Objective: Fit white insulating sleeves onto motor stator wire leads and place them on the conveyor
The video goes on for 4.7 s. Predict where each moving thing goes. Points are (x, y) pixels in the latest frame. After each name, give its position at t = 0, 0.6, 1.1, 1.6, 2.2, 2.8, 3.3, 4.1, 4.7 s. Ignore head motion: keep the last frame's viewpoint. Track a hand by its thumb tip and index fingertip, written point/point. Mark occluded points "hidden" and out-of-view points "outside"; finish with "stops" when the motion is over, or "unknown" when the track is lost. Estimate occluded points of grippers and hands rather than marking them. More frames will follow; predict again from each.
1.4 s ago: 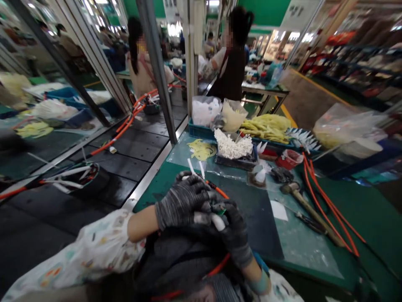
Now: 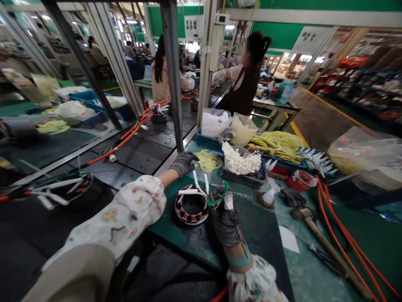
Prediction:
motor stator with white sleeved leads and orange cable: (192, 208) (192, 208) (192, 208) (195, 204) (195, 204) (195, 204) (194, 205) (196, 209) (194, 228)
curved green circuit board: hidden hidden (223, 197) (226, 196) (223, 196) (224, 198) (212, 200) hidden hidden
curved yellow insulating strip: hidden hidden (189, 158) (198, 210) (198, 209) (199, 212) (201, 215) hidden hidden
left hand: (198, 164)/(197, 162) (205, 159)/(200, 159) (183, 166)/(188, 156) (190, 217)/(197, 208) (189, 212)/(194, 209) (189, 217)/(201, 205) (188, 222)/(198, 217) (189, 225)/(204, 191) (184, 246)/(196, 206)

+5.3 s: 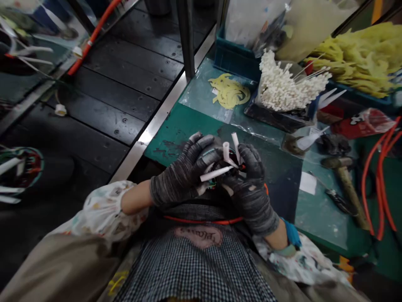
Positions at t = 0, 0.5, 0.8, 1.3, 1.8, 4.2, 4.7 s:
motor stator with white sleeved leads and orange cable: (217, 169) (220, 171) (225, 166) (234, 167) (215, 139) (224, 147) (231, 141)
curved green circuit board: (210, 184) (215, 179) (218, 176) (224, 176) (217, 150) hidden hidden
left hand: (205, 180)/(226, 154) (216, 188)/(221, 153) (226, 181)/(225, 146) (228, 176)/(246, 147) (214, 152)/(219, 117) (226, 159)/(229, 152) (224, 158)/(228, 148)
right hand: (222, 173)/(232, 150) (218, 180)/(234, 153) (232, 177)/(226, 168) (234, 175)/(232, 165) (228, 144)/(216, 141) unknown

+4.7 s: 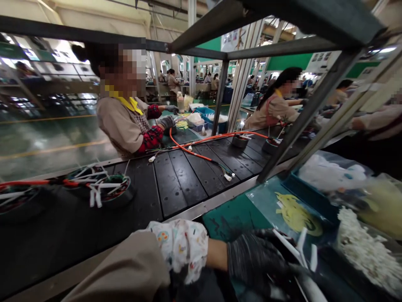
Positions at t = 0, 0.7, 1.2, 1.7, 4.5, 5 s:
motor stator with white sleeved leads and orange cable: (295, 273) (281, 264) (287, 277) (287, 277) hidden (283, 258)
left hand: (280, 290)/(289, 280) (279, 288)/(277, 281) (290, 301)/(288, 288) (291, 301)/(290, 288) unknown

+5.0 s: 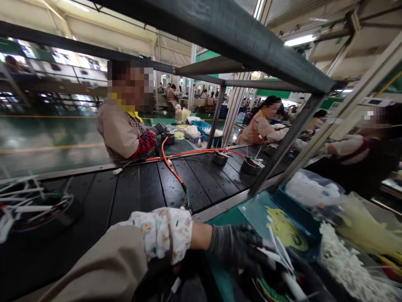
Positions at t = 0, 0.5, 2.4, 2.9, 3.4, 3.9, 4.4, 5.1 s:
motor stator with white sleeved leads and orange cable: (276, 275) (268, 274) (273, 276) (273, 276) (276, 277) (274, 272) stops
left hand: (251, 278)/(261, 267) (256, 294)/(261, 276) (259, 295)/(258, 279) (259, 294)/(257, 279) (262, 293)/(261, 281) (267, 298)/(271, 288) (266, 296)/(266, 290) (265, 296)/(263, 284)

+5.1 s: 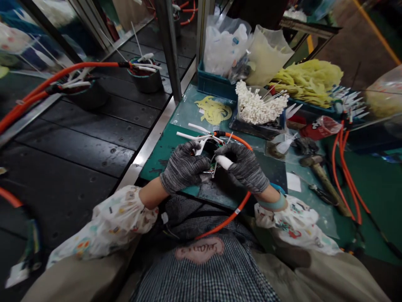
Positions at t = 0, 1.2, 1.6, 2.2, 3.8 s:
motor stator with white sleeved leads and orange cable: (210, 154) (215, 152) (209, 154) (207, 154) (215, 170)
curved green circuit board: hidden (223, 155) (216, 160) (216, 160) (225, 174)
small white glue bottle: (283, 146) (283, 146) (283, 146) hidden (233, 189)
left hand: (210, 170)/(207, 164) (213, 171)/(213, 169) (194, 162)/(205, 155) (216, 144)/(209, 135) (213, 174)/(221, 154)
right hand: (217, 156)/(215, 155) (221, 176)/(210, 179) (248, 146)/(246, 145) unknown

